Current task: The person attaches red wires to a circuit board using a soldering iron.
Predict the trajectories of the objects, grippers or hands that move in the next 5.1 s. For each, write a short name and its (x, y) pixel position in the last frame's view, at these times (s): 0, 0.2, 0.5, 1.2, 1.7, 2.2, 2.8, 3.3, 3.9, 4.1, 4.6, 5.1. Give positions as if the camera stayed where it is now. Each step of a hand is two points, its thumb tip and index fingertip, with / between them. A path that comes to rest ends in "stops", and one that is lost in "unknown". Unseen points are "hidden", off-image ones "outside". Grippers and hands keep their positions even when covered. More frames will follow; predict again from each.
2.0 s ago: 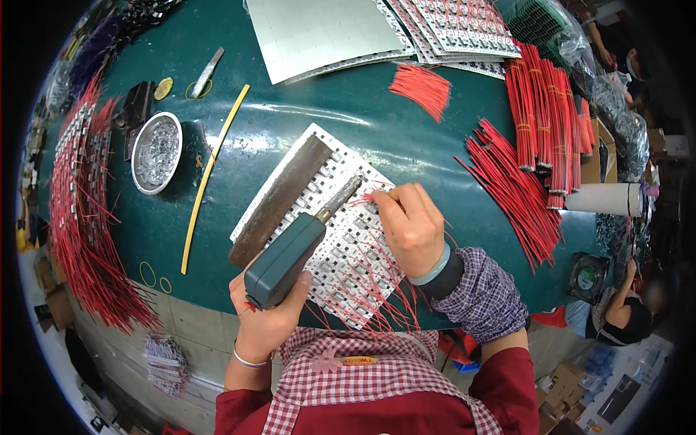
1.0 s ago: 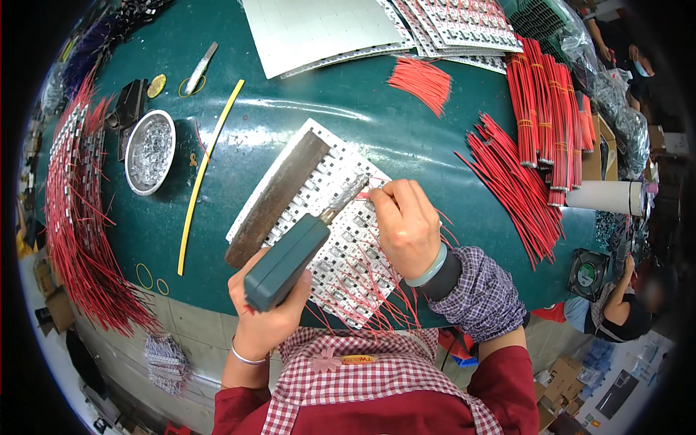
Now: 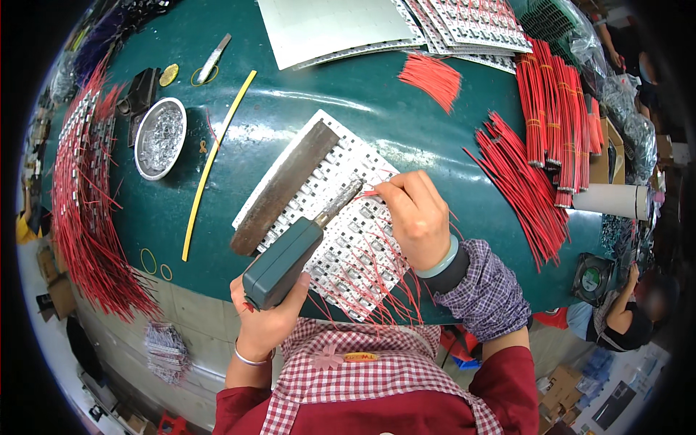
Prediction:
green soldering gun: (295, 250) (299, 248) (290, 253) (279, 258) (285, 254) (295, 250) (289, 254) (296, 250) (287, 253) (279, 255) (273, 260) (285, 259)
bunch of short red wires: (373, 194) (373, 193) (373, 192) (376, 206) (399, 217) (399, 216) (399, 217) (399, 215) (399, 213) (420, 230) (408, 215) (403, 206)
left hand: (305, 277)/(296, 264) (306, 274)/(296, 261) (302, 276)/(290, 259) (295, 281)/(281, 263) (297, 281)/(287, 270) (302, 278)/(294, 265) (299, 279)/(289, 270) (304, 276)/(294, 266) (301, 278)/(290, 270) (295, 280)/(282, 271) (288, 285)/(276, 276) (293, 285)/(283, 275)
right hand: (393, 201)/(385, 186) (392, 198)/(384, 186) (392, 196)/(383, 185) (386, 212)/(386, 206) (384, 207)/(387, 208) (386, 208)/(388, 210) (385, 208)/(389, 212) (386, 208)/(389, 208) (385, 207)/(389, 206) (404, 222)/(407, 219) (388, 211)/(391, 209) (387, 204)/(391, 203)

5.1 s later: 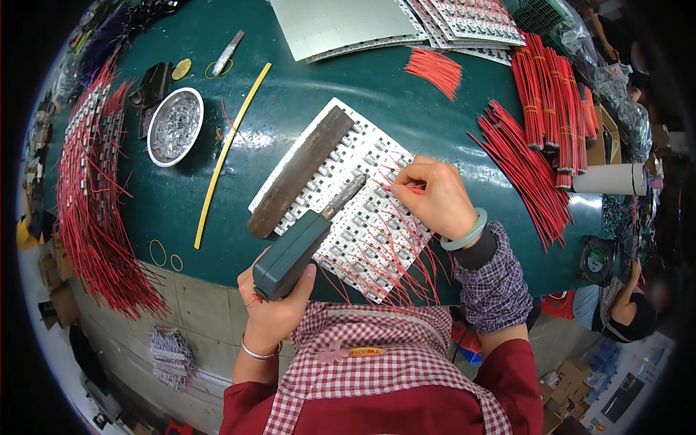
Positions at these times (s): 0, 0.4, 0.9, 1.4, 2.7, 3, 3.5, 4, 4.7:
green soldering gun: (301, 241) (305, 241) (291, 244) (290, 241) (301, 244) (304, 244) (304, 244) (294, 244) (281, 247)
bunch of short red wires: (414, 188) (414, 186) (413, 186) (452, 198) (372, 191) (371, 190) (371, 192) (371, 190) (415, 230)
left hand: (310, 268)/(300, 258) (311, 265)/(304, 255) (306, 268)/(297, 263) (304, 265)/(293, 261) (308, 269)/(300, 262) (308, 268)/(301, 263) (308, 268)/(302, 265) (306, 270)/(296, 266) (297, 272)/(286, 266)
right hand: (399, 187)/(402, 186) (399, 186)/(402, 184) (398, 186)/(402, 185) (429, 198)/(434, 194) (376, 198)/(384, 206) (375, 197)/(383, 204) (376, 198)/(381, 198) (377, 197)/(382, 199) (421, 240)/(422, 231)

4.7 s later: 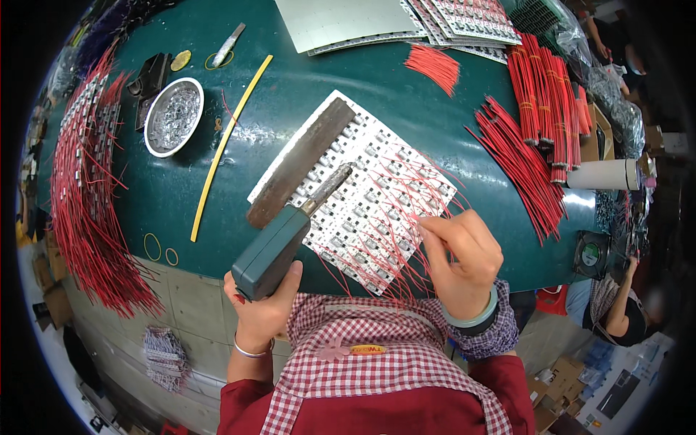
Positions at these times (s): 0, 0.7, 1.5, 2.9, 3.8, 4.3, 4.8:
green soldering gun: (282, 238) (291, 247) (286, 251) (288, 252) (290, 256) stops
bunch of short red wires: (419, 220) (367, 189) (366, 189) (364, 196) stops
left hand: (298, 263)/(287, 257) (301, 272)/(289, 263) (300, 276)/(288, 267) (298, 285)/(264, 262) (300, 278)/(291, 271) stops
right hand: (423, 230)/(426, 221) (380, 197)/(376, 191) (383, 198)/(377, 192) (373, 209)/(371, 202) stops

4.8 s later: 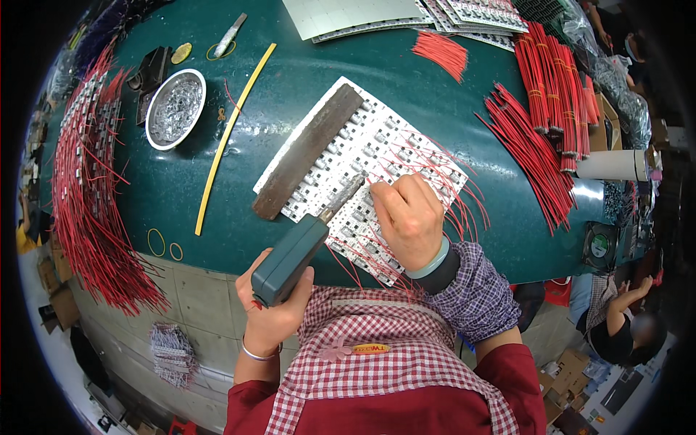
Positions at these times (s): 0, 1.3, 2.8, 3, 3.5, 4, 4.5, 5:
green soldering gun: (300, 246) (284, 255) (259, 251) (257, 243) (240, 240) (239, 241) (253, 244) (254, 257)
bunch of short red wires: hidden hidden hidden (442, 41) (442, 41) (453, 40) (449, 36) (426, 81)
left hand: (307, 270)/(299, 262) (299, 280)/(286, 270) (279, 273)/(264, 255) (277, 264)/(260, 246) (269, 257)/(251, 239) (267, 260)/(250, 242) (274, 265)/(259, 250) (279, 275)/(261, 253)
right hand: (380, 196)/(382, 193) (389, 204)/(389, 200) (422, 147)/(419, 142) (445, 66)/(448, 62) (431, 64)/(429, 59) (418, 60)/(419, 55) (439, 58)/(437, 53) (425, 106)/(426, 104)

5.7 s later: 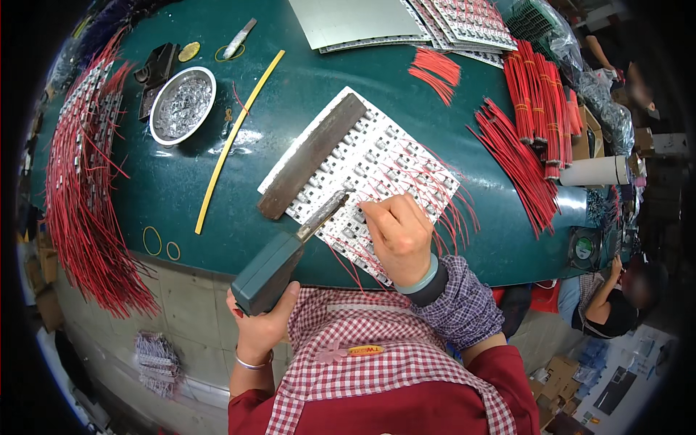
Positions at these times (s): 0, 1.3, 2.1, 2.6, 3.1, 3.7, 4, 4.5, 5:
green soldering gun: (278, 262) (291, 262) (278, 264) (280, 273) (288, 275) (279, 279) (280, 278) stops
bunch of short red wires: (363, 206) (362, 204) (363, 206) (351, 209) (349, 209) (347, 213) (343, 219) stops
left hand: (294, 287)/(281, 269) (297, 283)/(290, 275) (292, 285)/(281, 270) (291, 292)/(283, 279) (291, 292)/(286, 286) (288, 299)/(280, 284) (288, 298)/(279, 283) (289, 298)/(282, 286) (289, 295)/(283, 289)
right hand: (372, 214)/(368, 206) (373, 216)/(366, 206) (375, 221)/(368, 206) (374, 218)/(363, 207) (378, 222)/(361, 206) (375, 222)/(363, 208) (363, 226)/(359, 216) stops

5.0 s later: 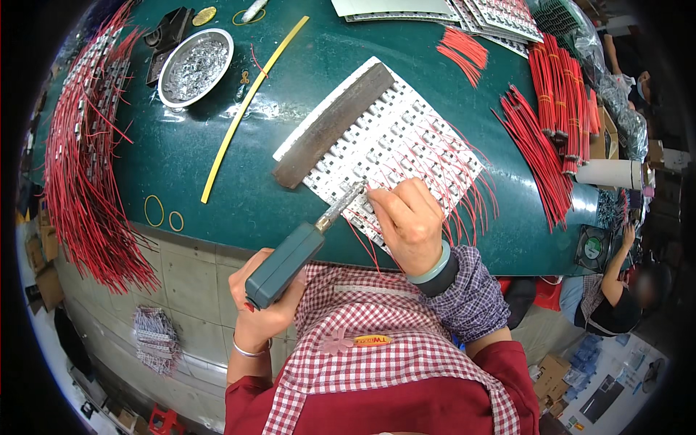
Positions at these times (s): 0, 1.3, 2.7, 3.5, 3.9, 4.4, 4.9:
green soldering gun: (297, 252) (288, 254) (286, 265) (285, 268) (289, 268) (281, 270) (275, 272)
bunch of short red wires: (370, 191) (381, 199) (366, 198) (363, 205) stops
left hand: (299, 272)/(294, 265) (294, 275)/(287, 263) (291, 285)/(285, 275) (289, 288)/(283, 277) (290, 288)/(285, 280) (288, 291)/(280, 280) (286, 291)/(279, 277)
right hand: (378, 201)/(379, 194) (388, 212)/(389, 207) (376, 203)/(377, 196) (370, 211)/(371, 207) stops

